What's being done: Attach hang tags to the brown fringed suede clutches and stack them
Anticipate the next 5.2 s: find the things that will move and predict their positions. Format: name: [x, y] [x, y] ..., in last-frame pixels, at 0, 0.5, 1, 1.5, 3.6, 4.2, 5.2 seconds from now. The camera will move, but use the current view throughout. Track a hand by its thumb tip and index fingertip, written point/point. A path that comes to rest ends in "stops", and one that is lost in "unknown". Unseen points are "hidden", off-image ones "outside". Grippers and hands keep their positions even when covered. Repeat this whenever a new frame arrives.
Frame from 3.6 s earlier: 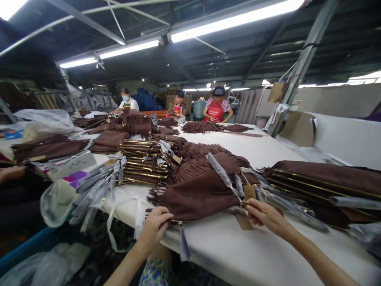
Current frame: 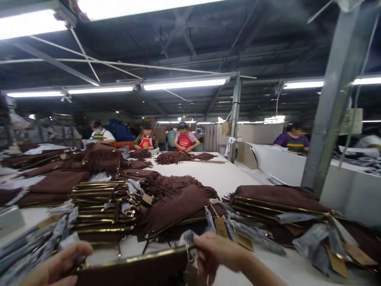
brown fringed suede clutch: [137, 273] [144, 229] [135, 270] [158, 173] [161, 257] [159, 259] [151, 258]
brown cardboard hang tag: hidden [187, 226] hidden hidden [194, 239] hidden [208, 275]
plastic-wrapped wrist strap: [188, 238] [185, 215] [182, 195] [180, 178] hidden hidden hidden
right hand: [189, 232]/[199, 255] [189, 209]/[192, 219] [187, 228]/[190, 242] [201, 159]/[197, 164] outside outside [184, 251]/[192, 260]

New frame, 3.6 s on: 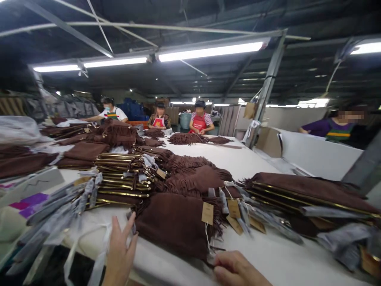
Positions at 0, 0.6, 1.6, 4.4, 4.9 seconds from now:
brown fringed suede clutch: [176, 222] [174, 223] [168, 223] [127, 188] [162, 188]
brown cardboard hang tag: [207, 213] hidden [226, 248] hidden hidden
left hand: [133, 234]/[132, 217] [209, 285]/[207, 263] [205, 281]/[210, 248] [149, 172]/[135, 160] [111, 180]/[108, 173]
right hand: [215, 272]/outside [216, 255]/[217, 264] [202, 223]/[209, 232] [139, 158]/[139, 162] [157, 158]/[160, 163]

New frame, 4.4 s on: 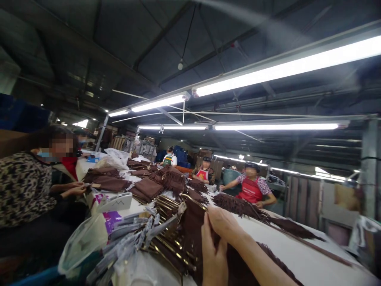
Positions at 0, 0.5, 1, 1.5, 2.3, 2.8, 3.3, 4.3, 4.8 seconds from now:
brown fringed suede clutch: [199, 242] [240, 264] outside outside outside outside outside outside outside
left hand: [226, 237]/[208, 216] [196, 228]/[194, 221] outside outside [209, 278]/[208, 285] [189, 276]/[195, 281] outside outside outside
right hand: [213, 216]/[210, 219] [232, 224]/[234, 232] outside outside outside outside outside outside outside

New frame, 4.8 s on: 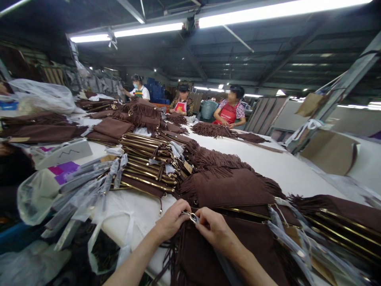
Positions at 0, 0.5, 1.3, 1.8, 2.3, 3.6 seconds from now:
brown fringed suede clutch: [229, 254] [231, 252] [221, 244] [225, 248] [244, 263] [241, 257]
plastic-wrapped wrist strap: [225, 267] [214, 271] [194, 260] [212, 253] hidden [279, 267]
left hand: [189, 215]/[189, 218] [187, 213]/[187, 216] [184, 211]/[184, 212] [181, 207]/[186, 206] [238, 236]/[228, 249] [278, 252]/[286, 244]
right hand: [198, 223]/[203, 228] [196, 218]/[197, 226] [191, 212]/[187, 217] [201, 214]/[207, 225] [238, 255]/[236, 253] [304, 266]/[290, 254]

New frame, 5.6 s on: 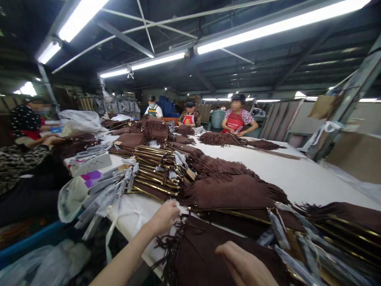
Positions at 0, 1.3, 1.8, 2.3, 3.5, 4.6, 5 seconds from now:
brown fringed suede clutch: [220, 254] [212, 247] [213, 248] [214, 248] [221, 246] [216, 241] [218, 239]
brown cardboard hang tag: hidden hidden hidden hidden [184, 224] [179, 226] [182, 213]
left hand: [174, 215]/[180, 219] [181, 217]/[184, 227] [183, 221]/[184, 227] [187, 224]/[190, 226] [172, 221]/[170, 222] [174, 211]/[174, 208] [175, 208]/[175, 207]

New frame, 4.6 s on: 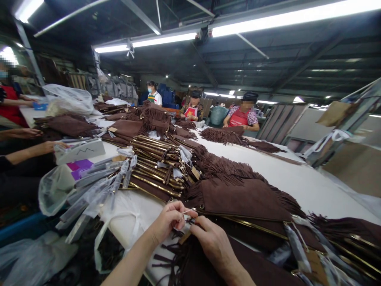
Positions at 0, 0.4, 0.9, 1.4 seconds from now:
brown cardboard hang tag: [185, 236] [188, 218] [186, 216] [186, 215]
left hand: [182, 220]/[181, 215] [182, 216]/[181, 212] [171, 210]/[175, 213] [176, 209]/[186, 204]
right hand: [196, 227]/[191, 231] [196, 221]/[190, 223] [199, 228]/[192, 224] [200, 228]/[197, 224]

